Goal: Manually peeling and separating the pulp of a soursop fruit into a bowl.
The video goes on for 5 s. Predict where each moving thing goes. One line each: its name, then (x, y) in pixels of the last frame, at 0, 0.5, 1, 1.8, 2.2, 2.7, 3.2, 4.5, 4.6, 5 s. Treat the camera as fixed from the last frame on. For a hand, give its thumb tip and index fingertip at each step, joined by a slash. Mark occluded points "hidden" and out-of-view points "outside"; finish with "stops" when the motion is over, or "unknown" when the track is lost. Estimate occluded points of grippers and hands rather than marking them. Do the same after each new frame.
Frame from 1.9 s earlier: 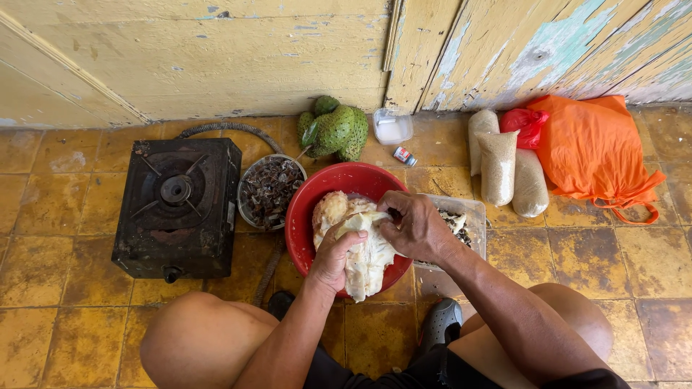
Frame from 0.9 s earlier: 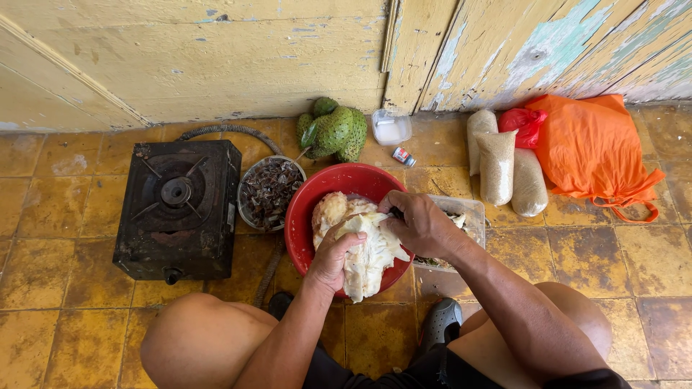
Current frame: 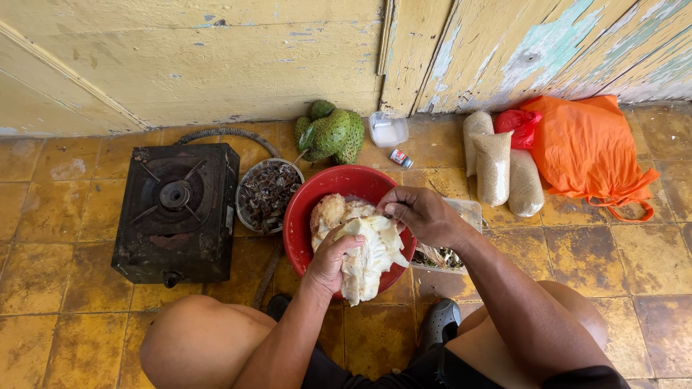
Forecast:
white soursop pulp chunk: (365, 255) (365, 254) (365, 256) (365, 256) (365, 252) (362, 244) (355, 239) (360, 243) stops
left hand: (368, 239)/(369, 220) (366, 237)/(367, 219) (365, 237)/(366, 220) (366, 237)/(368, 220) (364, 237)/(366, 217) (360, 231)/(357, 209) (349, 224)/(342, 204) (358, 230)/(353, 209) stops
right hand: (389, 205)/(380, 209) (391, 211)/(379, 213) (379, 225)/(377, 216) (385, 221)/(377, 219) (389, 211)/(383, 213) (413, 201)/(412, 201) (456, 222)/(451, 220) (389, 225)/(383, 218) stops

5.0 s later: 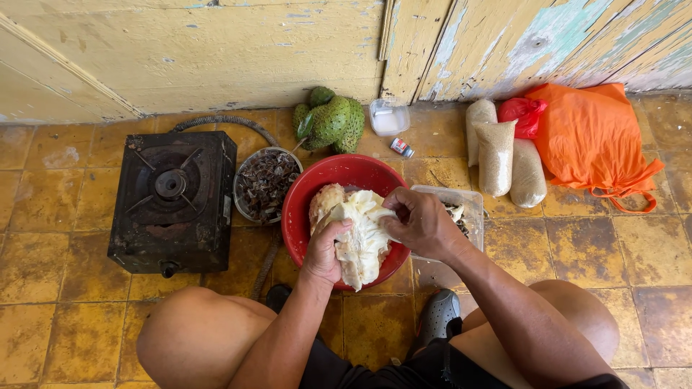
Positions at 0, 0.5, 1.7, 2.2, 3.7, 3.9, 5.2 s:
white soursop pulp chunk: (360, 234) (362, 235) (345, 226) (347, 220) (348, 219) (349, 218) (340, 215)
left hand: (357, 221)/(352, 197) (359, 211)/(355, 198) (335, 208)/(330, 197) (335, 197)/(330, 185) (360, 210)/(347, 197) (354, 209)/(344, 199) (317, 194)/(334, 188)
right hand: (389, 220)/(386, 210) (399, 212)/(394, 208) (394, 205)/(384, 202) (358, 239)/(362, 213) (363, 227)/(361, 197) (365, 224)/(364, 197) (369, 218)/(367, 192)

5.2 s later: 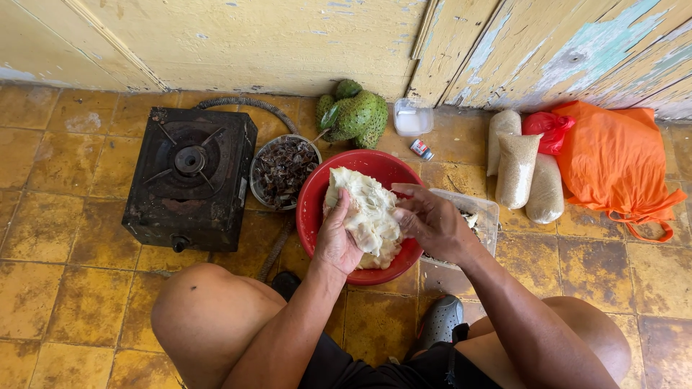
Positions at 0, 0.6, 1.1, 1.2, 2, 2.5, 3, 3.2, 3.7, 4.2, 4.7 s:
white soursop pulp chunk: (362, 209) (371, 216) (374, 216) (374, 218) (366, 211) (366, 210) (375, 220) (376, 221) (378, 224) stops
left hand: (342, 186)/(358, 181) (360, 191)/(366, 184) (363, 194)/(368, 187) (365, 196)/(372, 189) (347, 189)/(351, 178) (342, 187)/(352, 179) (358, 197)/(375, 198) (362, 197)/(379, 198) (359, 199)/(378, 202) (363, 200)/(382, 202) (370, 199)/(389, 201)
right hand: (393, 215)/(391, 189) (401, 211)/(398, 208) (400, 201)/(397, 198) (397, 201)/(397, 197) (396, 213)/(396, 207) (407, 204)/(402, 198) (381, 221)/(384, 210) (389, 219)/(389, 213) (383, 208)/(387, 201) (393, 210)/(390, 207) (388, 210)/(392, 205)

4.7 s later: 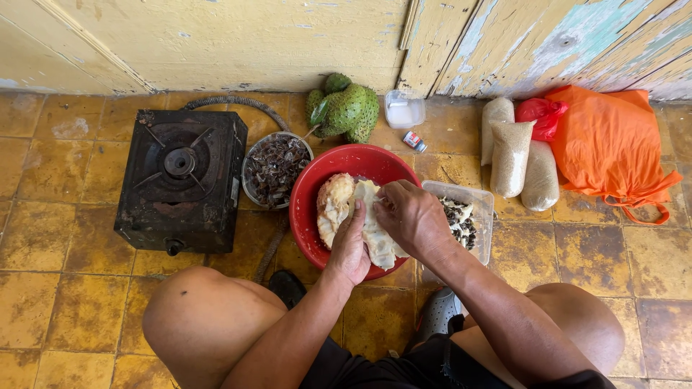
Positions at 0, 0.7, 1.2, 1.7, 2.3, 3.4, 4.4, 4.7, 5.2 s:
white soursop pulp chunk: (374, 224) (371, 217) (369, 217) (359, 212) (354, 205) (339, 196) (335, 198) (336, 200) (339, 194)
left hand: (360, 195)/(380, 196) (340, 198)/(359, 196) (345, 197)/(362, 193) (346, 196)/(349, 189) (361, 195)/(346, 180) (342, 189)/(332, 175) (351, 195)/(332, 177) (351, 196)/(333, 179) (350, 187)/(337, 173)
right hand: (379, 205)/(383, 200) (391, 214)/(385, 214) (382, 217)/(380, 216) (436, 183)/(431, 181) (472, 211)/(472, 204) (516, 184)/(506, 172) (387, 222)/(383, 205) (380, 213)/(379, 198) (386, 201)/(379, 189)

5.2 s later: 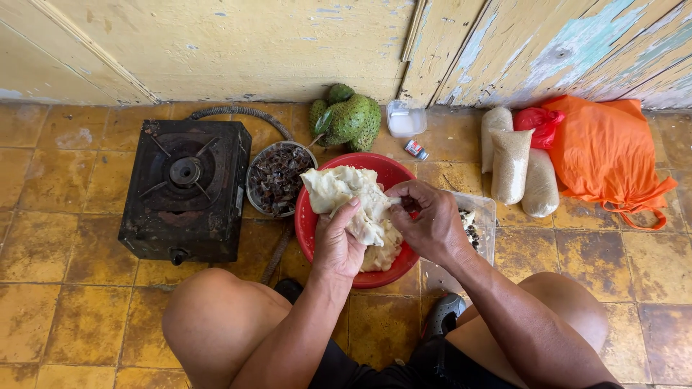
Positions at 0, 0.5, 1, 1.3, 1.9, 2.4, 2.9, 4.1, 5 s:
white soursop pulp chunk: (348, 201) (354, 178) (355, 180) (351, 182) stops
left hand: (359, 193)/(346, 180) (362, 172)/(348, 156) (361, 175)/(353, 162) (355, 181)/(348, 168) (356, 182)/(348, 167) (356, 192)/(344, 178) (368, 190)/(355, 172) (360, 183)/(350, 165) (363, 186)/(350, 173)
right hand: (395, 206)/(388, 196) (406, 197)/(399, 184) (397, 200)/(395, 193) (396, 194)/(398, 190) (395, 203)/(390, 203) (406, 193)/(403, 188) (396, 199)/(391, 189) (399, 193)/(400, 187) (384, 199)/(386, 196)

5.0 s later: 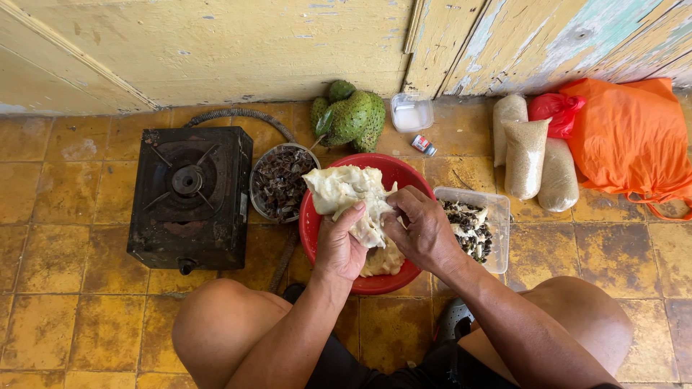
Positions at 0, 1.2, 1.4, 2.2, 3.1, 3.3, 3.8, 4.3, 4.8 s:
white soursop pulp chunk: (351, 200) (351, 202) (351, 204) (348, 202) (342, 200) (343, 200) (340, 200) (333, 197) (348, 202)
left hand: (364, 199)/(351, 183) (359, 203)/(347, 187) (361, 203)/(349, 189) (356, 202)/(344, 186) (345, 198)/(334, 181) (348, 197)/(335, 179) (343, 196)/(331, 179) (338, 196)/(324, 178) (362, 208)/(345, 190)
right hand: (387, 212)/(389, 209) (386, 211)/(391, 213) (384, 210)/(391, 213) (377, 213)/(390, 218) (383, 216)/(377, 217) (378, 219)/(378, 222) (381, 214)/(378, 221) (391, 217)/(392, 224) (377, 217)/(385, 216)

